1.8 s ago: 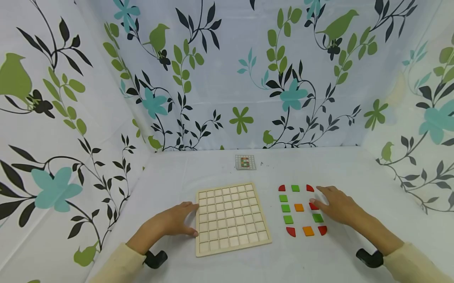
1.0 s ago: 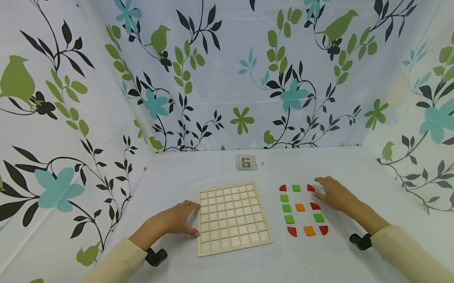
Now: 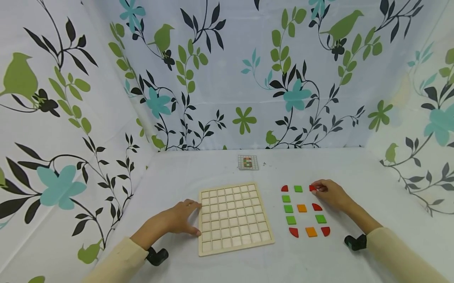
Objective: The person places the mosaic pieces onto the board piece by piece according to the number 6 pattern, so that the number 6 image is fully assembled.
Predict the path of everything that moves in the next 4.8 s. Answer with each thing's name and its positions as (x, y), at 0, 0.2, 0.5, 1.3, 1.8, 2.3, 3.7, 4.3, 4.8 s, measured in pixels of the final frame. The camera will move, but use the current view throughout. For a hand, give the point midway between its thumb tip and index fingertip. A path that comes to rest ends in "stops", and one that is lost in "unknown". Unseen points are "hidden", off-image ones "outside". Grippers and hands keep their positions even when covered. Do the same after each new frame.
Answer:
red quarter-circle tile: (313, 188) (313, 187) (313, 187) (298, 183) (277, 183) (256, 188) (237, 195) stops
right hand: (308, 189) (308, 189) (309, 189) (293, 184) (272, 184) (253, 188) (233, 197) stops

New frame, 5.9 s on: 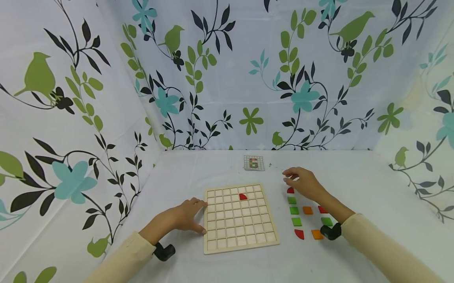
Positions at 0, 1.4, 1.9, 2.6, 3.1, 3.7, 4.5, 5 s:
green square tile: hidden (305, 190) (304, 192) (302, 188) (290, 186) (271, 189) (249, 190) (242, 194)
right hand: (280, 177) (300, 191) (300, 192) (298, 189) (286, 186) (268, 188) (247, 190) (238, 193)

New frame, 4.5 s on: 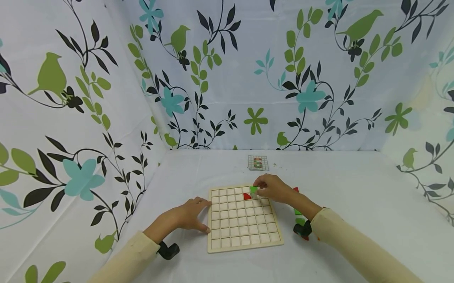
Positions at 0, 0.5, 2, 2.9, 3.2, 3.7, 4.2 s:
green square tile: (253, 189) (246, 194) (240, 196) stops
right hand: (251, 189) (242, 192) (236, 197) (238, 190) (256, 181) (285, 180) (291, 187)

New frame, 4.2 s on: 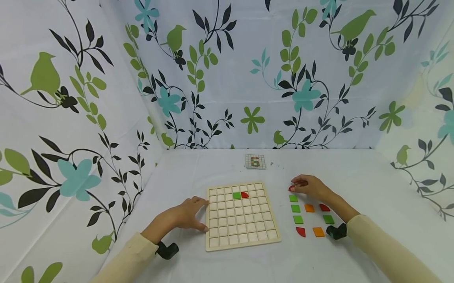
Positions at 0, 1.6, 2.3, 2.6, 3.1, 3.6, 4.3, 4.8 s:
red quarter-circle tile: (292, 189) (291, 188) (280, 187) (268, 185) (250, 187) (235, 191) (229, 196) (229, 197)
right hand: (287, 186) (286, 189) (276, 187) (265, 186) (246, 188) (232, 192) (225, 197) (225, 199)

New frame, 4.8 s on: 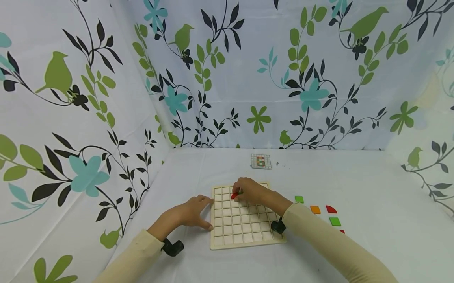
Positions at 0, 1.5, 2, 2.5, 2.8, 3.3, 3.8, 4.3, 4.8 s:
green square tile: (299, 200) (299, 200) (299, 200) (299, 200) (299, 200) (299, 200) (299, 200) (300, 199) (291, 196)
right hand: (230, 198) (233, 196) (250, 185) (283, 181) (292, 190) (296, 199) (294, 200) (294, 200) (286, 196)

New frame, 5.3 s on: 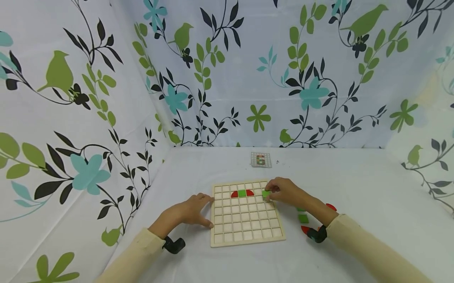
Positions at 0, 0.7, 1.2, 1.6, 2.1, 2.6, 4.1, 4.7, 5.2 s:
green square tile: (266, 194) (242, 198) (239, 200) (237, 201) stops
right hand: (262, 194) (238, 198) (234, 201) (232, 202) (230, 202) (229, 202) (281, 182) (319, 196) (324, 207)

